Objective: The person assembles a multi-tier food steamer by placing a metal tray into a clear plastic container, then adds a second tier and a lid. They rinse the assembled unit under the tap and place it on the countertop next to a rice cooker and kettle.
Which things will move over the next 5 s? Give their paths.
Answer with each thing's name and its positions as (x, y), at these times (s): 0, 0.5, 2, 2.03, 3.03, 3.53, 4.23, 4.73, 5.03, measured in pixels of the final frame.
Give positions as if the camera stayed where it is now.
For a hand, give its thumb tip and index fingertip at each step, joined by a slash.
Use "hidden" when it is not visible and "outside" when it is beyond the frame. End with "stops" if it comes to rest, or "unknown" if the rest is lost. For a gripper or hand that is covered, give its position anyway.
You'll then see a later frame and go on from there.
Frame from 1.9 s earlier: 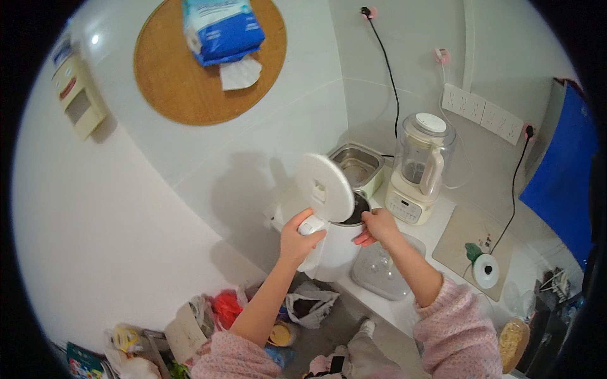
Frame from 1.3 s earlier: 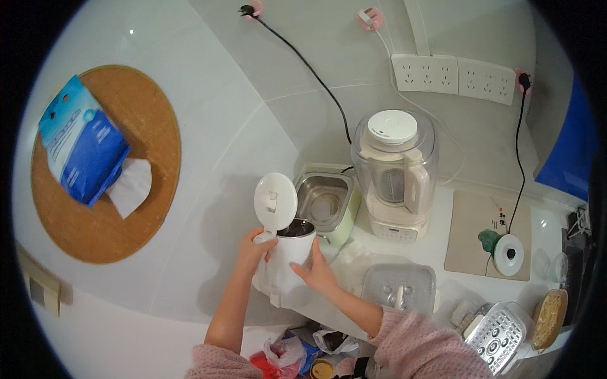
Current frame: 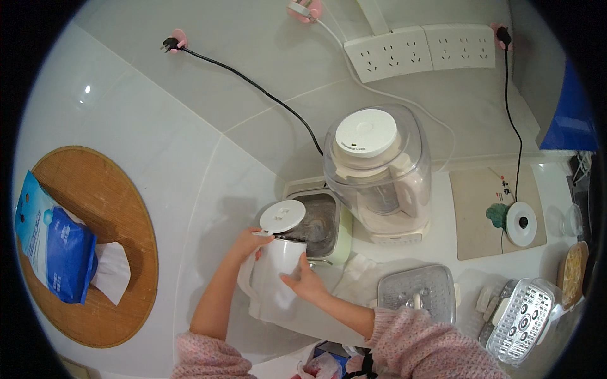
white electric kettle: (278, 268) (271, 264) (271, 284) (271, 288) (510, 247) (498, 210) (509, 187) stops
round white kettle base: (522, 224) (522, 224) (522, 224) (522, 224) (522, 224) (501, 219) hidden hidden hidden
left hand: (273, 238)/(267, 236) (276, 228)/(271, 230) (250, 296)/(238, 281) (252, 302)/(239, 287) (483, 281)/(467, 234) (479, 237)/(456, 205) (510, 207)/(495, 179) (543, 234)/(527, 202) (542, 236)/(533, 198)
right hand: (283, 278)/(308, 253) (277, 275)/(302, 253) (290, 305)/(306, 272) (294, 309)/(310, 273) (547, 234)/(547, 217) (511, 221)/(513, 220) (530, 177)/(516, 179) (543, 183)/(537, 185) (545, 195)/(547, 178)

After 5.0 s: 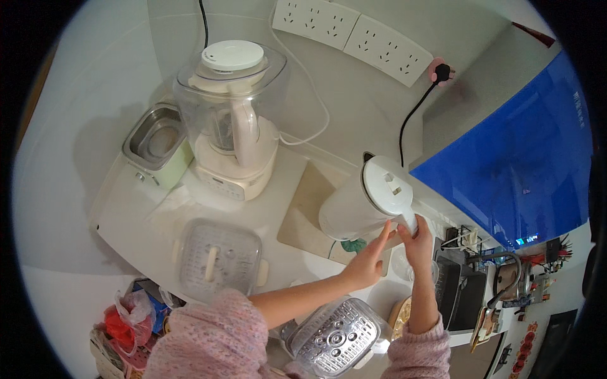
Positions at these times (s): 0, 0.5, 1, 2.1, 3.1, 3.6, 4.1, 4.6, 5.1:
clear steamer tier with metal tray: (335, 337) (335, 337) (335, 337) (335, 337) (329, 333) (339, 335) (344, 332) (130, 191) (157, 127)
left hand: (379, 261)/(382, 220) (351, 209)/(347, 180) (368, 183)/(352, 180) (315, 300)/(312, 284) (298, 293)/(297, 298) (310, 305)/(305, 303) (289, 290)/(289, 284) (101, 166)/(115, 173) (132, 119)/(142, 126)
right hand: (399, 228)/(409, 216) (401, 227)/(408, 214) (385, 236)/(397, 195) (389, 346)/(403, 332) (370, 356)/(355, 343) (370, 356)/(360, 346) (393, 352)/(380, 336) (173, 214)/(190, 213) (193, 132)/(208, 140)

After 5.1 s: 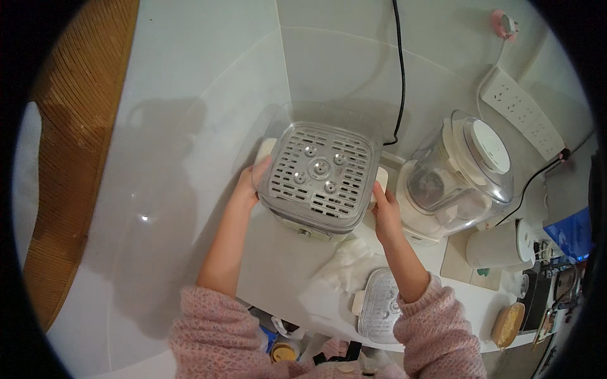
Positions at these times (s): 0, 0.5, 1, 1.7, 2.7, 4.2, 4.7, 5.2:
perforated metal steamer tray: (384, 305) (384, 305) (384, 305) (390, 303) (413, 317) (444, 325) (465, 344) (493, 367)
clear steamer lid with white handle: (387, 307) (387, 307) (387, 307) (398, 305) (420, 313) (494, 335) (501, 378) outside
left hand: (266, 158)/(273, 164) (269, 154)/(277, 161) (254, 161)/(262, 163) (359, 300)/(345, 291) (364, 315)/(368, 314) (405, 322)/(404, 312) (448, 329)/(450, 317) (490, 352)/(491, 344)
right hand: (377, 183)/(377, 185) (378, 185)/(378, 188) (388, 201)/(381, 207) (430, 305)/(432, 301) (455, 315)/(445, 304) (508, 340)/(515, 328) outside outside

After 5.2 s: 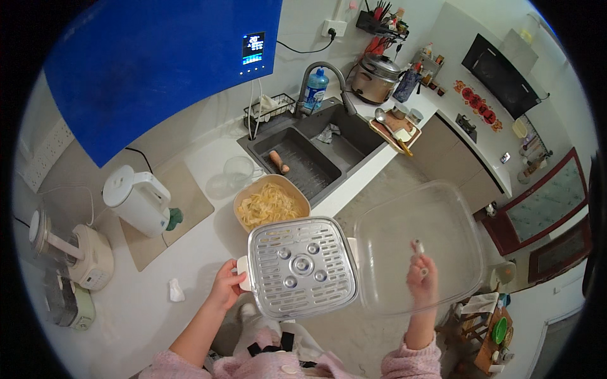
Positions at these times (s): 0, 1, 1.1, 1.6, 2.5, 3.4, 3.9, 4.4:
perforated metal steamer tray: (302, 266) (273, 136) (290, 136) (327, 147) (323, 147) (314, 147) (314, 150) (311, 159)
clear steamer lid with white handle: (419, 250) hidden hidden (305, 169) stops
gray gooseneck faucet: (325, 66) (325, 66) (325, 66) (325, 66) (334, 68) (318, 76) (311, 89) (311, 89)
left hand: (243, 273)/(242, 263) (256, 171)/(240, 161) (278, 166)/(261, 157) (355, 164)/(329, 165) (353, 161)/(341, 162) (344, 161)/(330, 162) (345, 163)/(331, 165) (342, 169)/(330, 171)
right hand: (422, 252)/(415, 244) (298, 160)/(297, 155) (299, 169)/(295, 162) (342, 108)/(332, 106) (347, 113)/(333, 108) (314, 107)/(309, 106) (317, 110)/(311, 109) (324, 138)/(320, 132)

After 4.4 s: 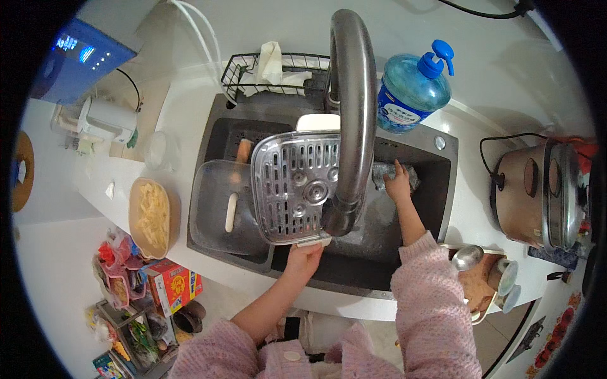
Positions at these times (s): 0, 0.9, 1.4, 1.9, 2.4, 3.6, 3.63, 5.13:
perforated metal steamer tray: (308, 189) (313, 192) (317, 197) (353, 212) (351, 222) (326, 253) (325, 252) (297, 222)
gray mesh dishcloth: (391, 176) (360, 203) (376, 212) (334, 233) (363, 199) (355, 198) (356, 195) (364, 192)
left hand: (318, 245)/(311, 227) (316, 253)/(312, 231) (313, 256)/(310, 234) (322, 261)/(322, 239) (321, 266)/(320, 237) (281, 286)/(289, 238) (277, 286)/(285, 238) (260, 280)/(260, 237)
right hand: (385, 175)/(394, 160) (339, 228)/(340, 218) (371, 231)/(368, 228) (320, 256)/(311, 247) (344, 201)/(342, 193) (334, 222)/(327, 204) (337, 217)/(331, 200) (359, 213)/(357, 193)

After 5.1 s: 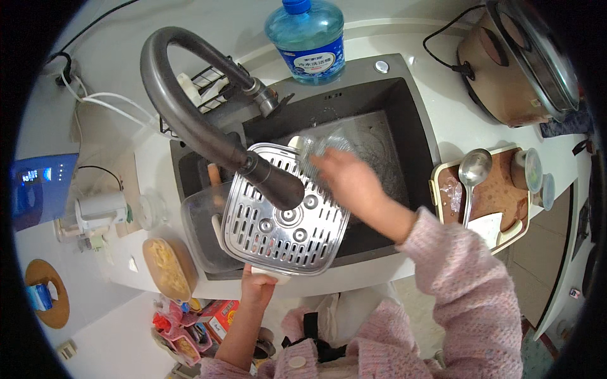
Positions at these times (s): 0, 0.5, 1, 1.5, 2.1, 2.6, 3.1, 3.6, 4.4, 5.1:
perforated metal steamer tray: (285, 213) (281, 211) (301, 227) (293, 224) (298, 191) (275, 207) (273, 214) (294, 218) (356, 215) (295, 303)
clear steamer lid with white handle: (211, 230) (211, 230) (211, 230) (211, 230) (211, 230) (211, 230) (211, 230) (211, 230) (182, 253) (227, 349)
gray mesh dishcloth: (322, 154) (334, 165) (320, 169) (304, 161) (309, 201) (369, 146) (352, 163) (352, 163) (352, 163) hidden
gray gooseneck faucet: (171, 104) (171, 104) (171, 104) (171, 104) (171, 104) (171, 104) (169, 96) (173, 80) stops
left hand: (274, 283)/(259, 243) (279, 283)/(264, 246) (273, 267)/(273, 243) (279, 268)/(276, 241) (283, 248)/(274, 219) (271, 258)/(262, 232) (276, 264)/(269, 241) (299, 250)/(293, 234) (175, 247)/(175, 245) (225, 350)/(228, 350)
right hand: (332, 177)/(318, 159) (321, 193)/(314, 170) (333, 190)/(322, 171) (295, 205)/(282, 179) (298, 243)/(281, 218) (346, 151)/(341, 139) (291, 106)/(295, 104) (336, 264)/(323, 233) (392, 258)/(392, 250) (356, 315)/(350, 306)

